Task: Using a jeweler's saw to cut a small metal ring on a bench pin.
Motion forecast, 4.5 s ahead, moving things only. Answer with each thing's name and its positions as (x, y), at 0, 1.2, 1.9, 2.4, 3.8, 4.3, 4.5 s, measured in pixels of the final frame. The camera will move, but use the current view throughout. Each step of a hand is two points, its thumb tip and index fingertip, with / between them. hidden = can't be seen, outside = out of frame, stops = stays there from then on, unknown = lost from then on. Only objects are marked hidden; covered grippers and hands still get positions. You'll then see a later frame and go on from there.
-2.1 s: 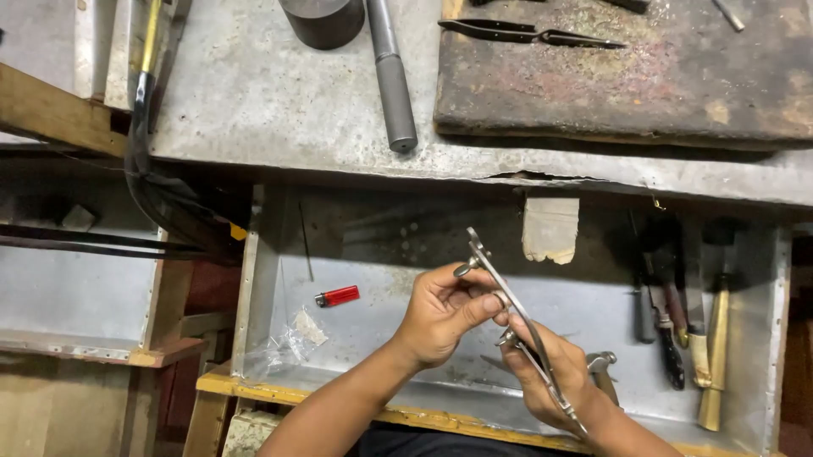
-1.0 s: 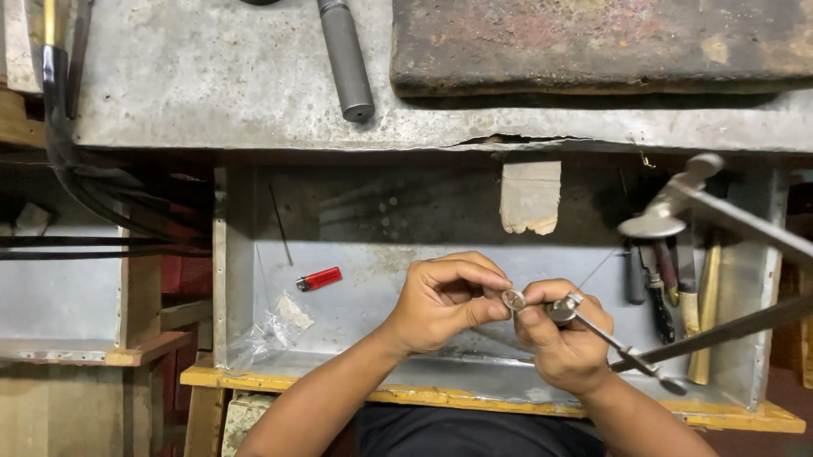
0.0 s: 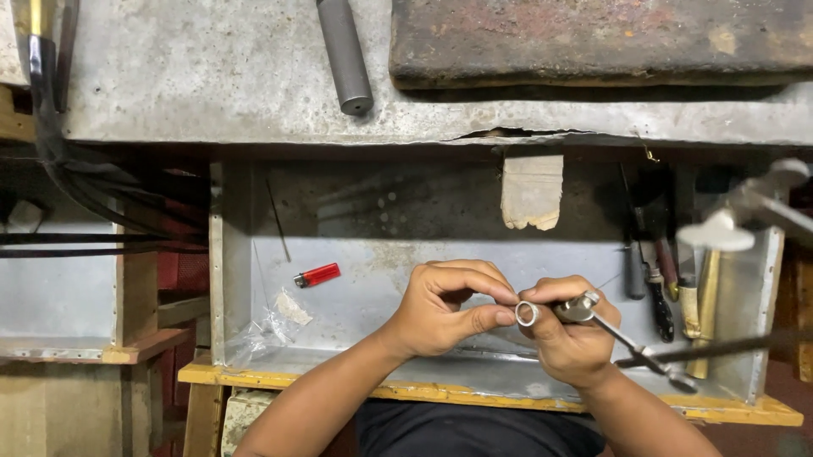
metal jeweler's saw: (718, 305) (706, 360) (697, 373) (699, 376) (697, 381) (688, 381) (688, 381)
small silver ring: (526, 314) (505, 297) (501, 296) (497, 290) (506, 304) stops
left hand: (511, 320)/(514, 303) (502, 316)/(505, 299) (499, 315)/(504, 283) (491, 299)/(501, 279) (499, 324)/(507, 276) (501, 326)/(511, 288) (506, 330)/(512, 290)

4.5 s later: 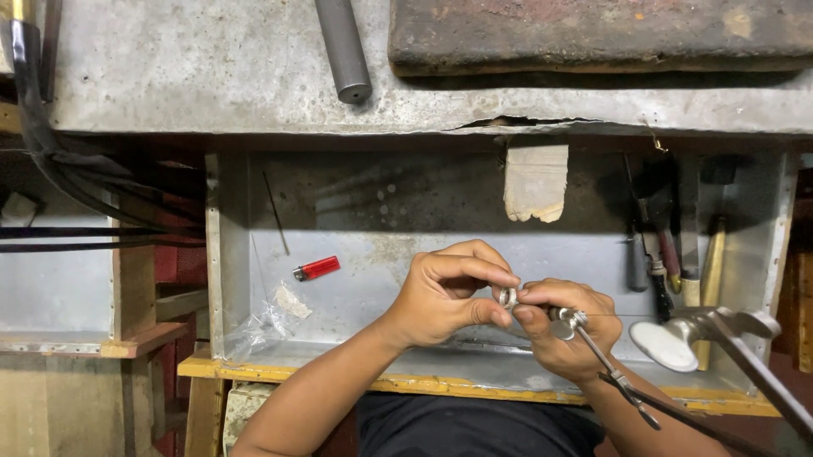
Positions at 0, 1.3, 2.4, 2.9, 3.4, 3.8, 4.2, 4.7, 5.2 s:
metal jeweler's saw: (692, 374) (703, 280) (705, 263) (724, 289) (707, 344) (699, 338) (595, 270) (543, 265) (533, 266)
small silver ring: (507, 297) (514, 302) (516, 294) (523, 294) (519, 291) (518, 285) (502, 267) (496, 265) (494, 264)
left hand: (509, 323)/(515, 283) (520, 332)/(518, 291) (520, 311)/(520, 279) (523, 310)/(521, 279) (523, 304)/(518, 281) (519, 298)/(513, 286) (498, 284)/(496, 273) stops
right hand: (520, 309)/(523, 295) (523, 300)/(510, 296) (525, 292)/(517, 305) (531, 297)/(525, 306) (528, 292)/(523, 297) (527, 293)/(523, 297) (524, 303)/(498, 294) (509, 301)/(490, 298) (506, 301)/(486, 295)

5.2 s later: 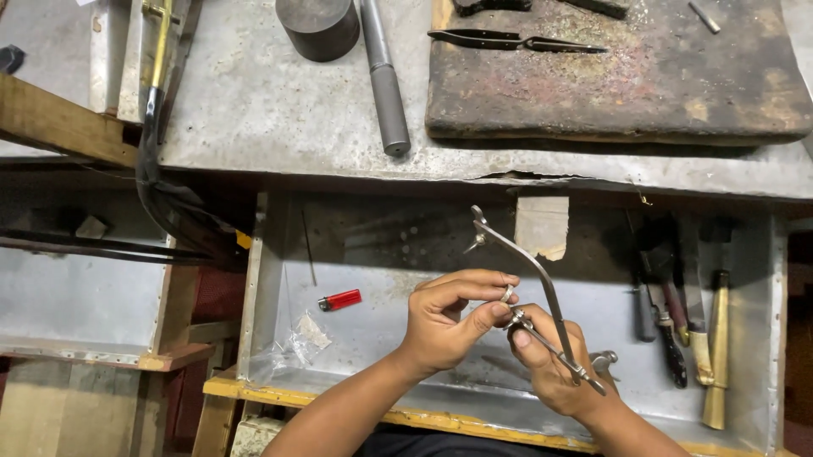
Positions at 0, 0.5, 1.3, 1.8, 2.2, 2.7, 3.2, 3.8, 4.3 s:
metal jeweler's saw: (542, 302) (542, 302) (539, 305) (540, 307) (540, 308) (542, 308) (561, 285) (540, 296) (552, 291)
small silver ring: (507, 293) (510, 293) (508, 295) (508, 294) (508, 294) (516, 290) (537, 264) (532, 261) (529, 267)
left hand: (506, 307)/(507, 298) (507, 308)/(507, 299) (505, 309)/(505, 300) (505, 310)/(505, 301) (507, 309)/(506, 300) (513, 307)/(515, 298) (532, 277)/(536, 273) (530, 273)/(531, 264) (522, 278)/(524, 272)
right hand: (517, 333)/(499, 329) (520, 334)/(504, 331) (520, 333)/(503, 329) (519, 335)/(502, 327) (519, 334)/(500, 324) (525, 334)/(507, 324) (540, 315)/(523, 310) (547, 323)/(535, 287) (552, 328)/(544, 296)

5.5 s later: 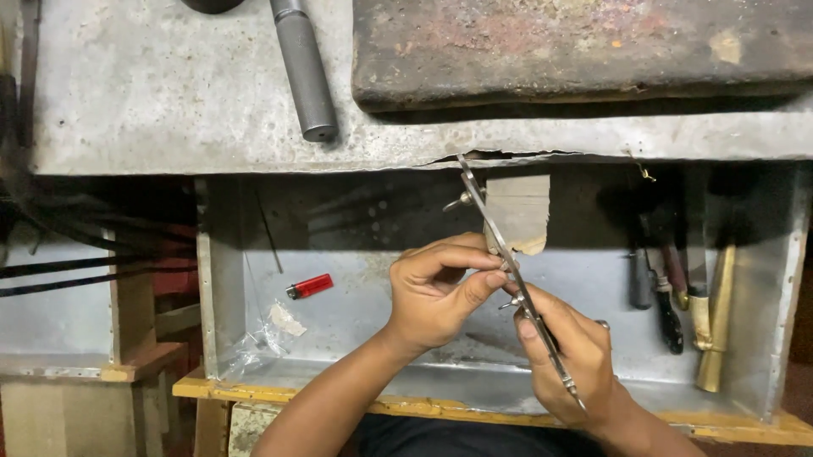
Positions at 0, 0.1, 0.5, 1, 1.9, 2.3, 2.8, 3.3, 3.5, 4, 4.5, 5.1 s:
metal jeweler's saw: (522, 286) (522, 287) (508, 293) (514, 292) (514, 292) (554, 289) (536, 286) (524, 290) stops
left hand: (504, 275)/(503, 267) (512, 284)/(501, 263) (523, 263)/(503, 263) (510, 270)/(499, 269) (514, 271)/(500, 269) (514, 259)/(504, 268) (515, 266)/(502, 268) stops
right hand: (526, 322)/(515, 281) (529, 322)/(516, 282) (527, 328)/(518, 288) (534, 330)/(522, 289) (531, 329)/(521, 288) (541, 331)/(527, 292) (536, 329)/(529, 288) stops

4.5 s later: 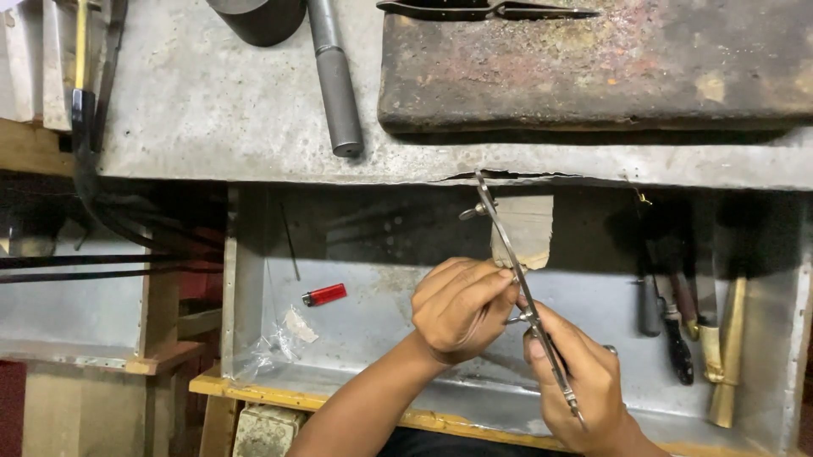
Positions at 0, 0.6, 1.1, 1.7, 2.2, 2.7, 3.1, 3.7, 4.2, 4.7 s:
metal jeweler's saw: (528, 302) (530, 303) (520, 302) (520, 304) (517, 302) (513, 301) (514, 303) (523, 325) (520, 318) (523, 324)
right hand: (537, 343)/(526, 298) (537, 343)/(530, 300) (538, 343)/(527, 303) (538, 344)/(530, 301) (538, 342)/(529, 302) (542, 340)/(532, 299) (540, 341)/(533, 301) (543, 361)/(538, 318) (542, 359)/(540, 315) (543, 365)/(545, 319)

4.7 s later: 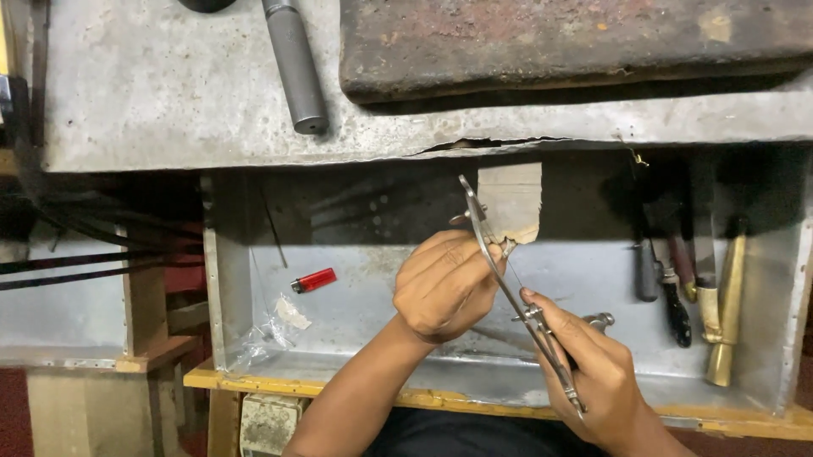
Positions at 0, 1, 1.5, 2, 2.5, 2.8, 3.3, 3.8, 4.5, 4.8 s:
metal jeweler's saw: (514, 301) (507, 280) (504, 281) (523, 311) (503, 282) (516, 309) (500, 278) (525, 307) (531, 315) (500, 277)
right hand: (536, 341)/(536, 295) (529, 326)/(528, 281) (530, 327)/(531, 281) (540, 349)/(536, 305) (531, 323)/(529, 280) (542, 344)/(538, 301) (533, 325)/(528, 277) (543, 347)/(539, 303) (545, 347)/(539, 307) (533, 318)/(527, 273)

